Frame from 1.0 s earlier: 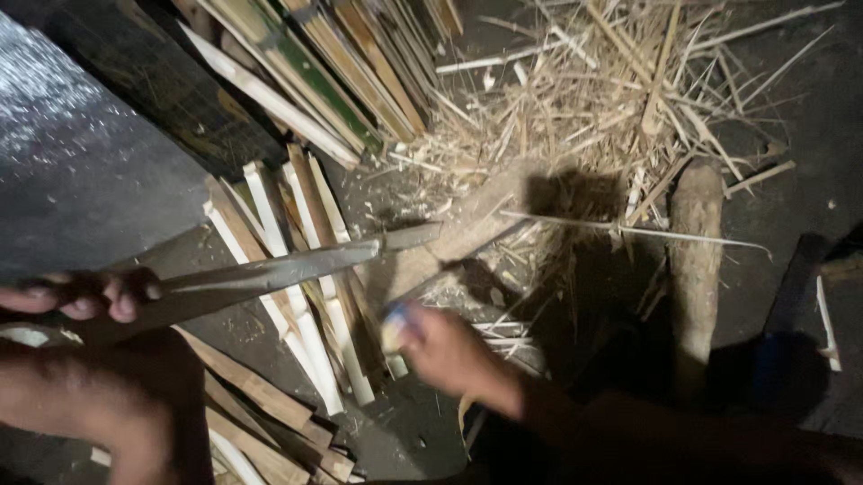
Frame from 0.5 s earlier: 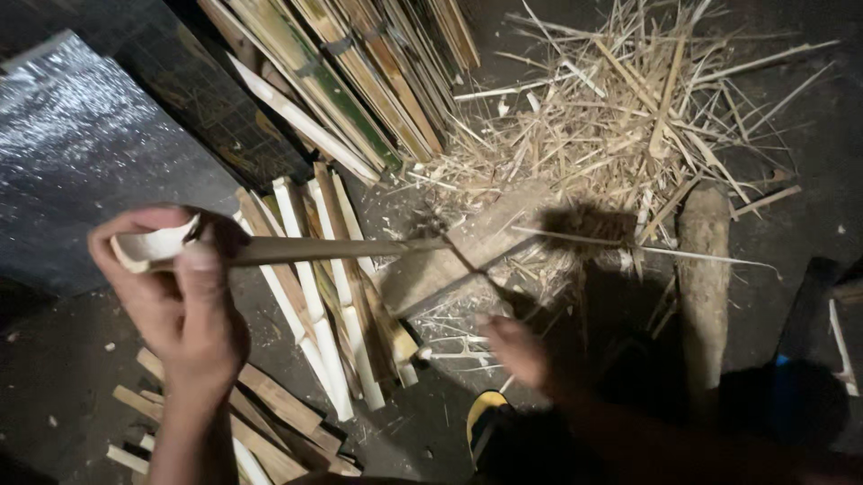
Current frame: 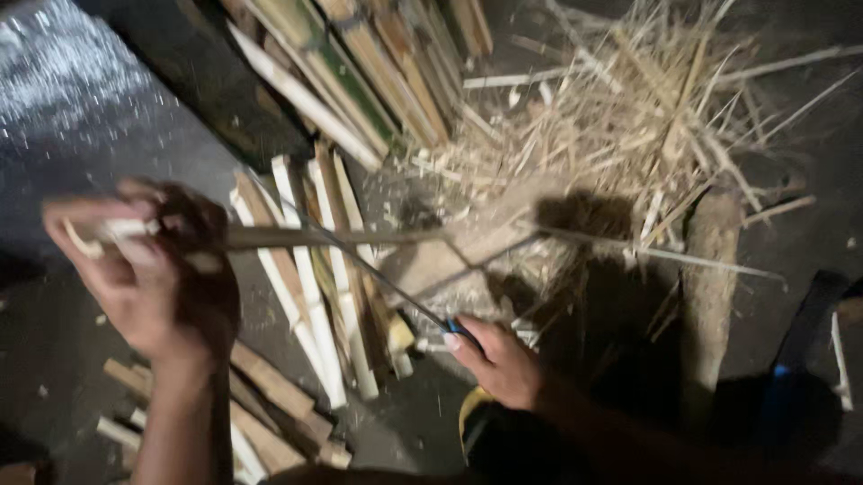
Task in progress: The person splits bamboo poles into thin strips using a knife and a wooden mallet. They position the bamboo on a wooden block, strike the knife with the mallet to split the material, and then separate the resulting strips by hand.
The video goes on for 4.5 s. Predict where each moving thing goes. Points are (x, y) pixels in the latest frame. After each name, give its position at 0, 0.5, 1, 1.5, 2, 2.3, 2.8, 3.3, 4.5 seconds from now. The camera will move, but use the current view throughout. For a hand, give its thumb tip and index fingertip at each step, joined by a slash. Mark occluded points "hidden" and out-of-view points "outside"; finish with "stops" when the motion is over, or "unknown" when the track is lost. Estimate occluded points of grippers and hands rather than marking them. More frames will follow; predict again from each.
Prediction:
split bamboo strip: (263, 238) (260, 241) (251, 234) (267, 231) (342, 178) (274, 215) (271, 279) (260, 286) (264, 265)
blue-handled knife: (375, 273) (380, 283) (437, 255) (471, 235) (579, 216) (508, 237) (417, 275) (447, 248) (422, 242)
left hand: (163, 254)/(142, 239) (192, 228)/(160, 230) (169, 206)/(136, 206) (126, 204)/(89, 172) (380, 203)/(391, 204) (337, 184)/(352, 187) (17, 315)/(111, 310) outside/(84, 330) (12, 289)/(106, 284)
right hand: (458, 332)/(462, 343) (444, 328)/(444, 336) (453, 291)/(458, 308) (504, 293)/(510, 307) (565, 278)/(562, 297) (527, 290)/(527, 309) (432, 311)/(434, 323) (457, 291)/(458, 305) (452, 303)/(458, 315)

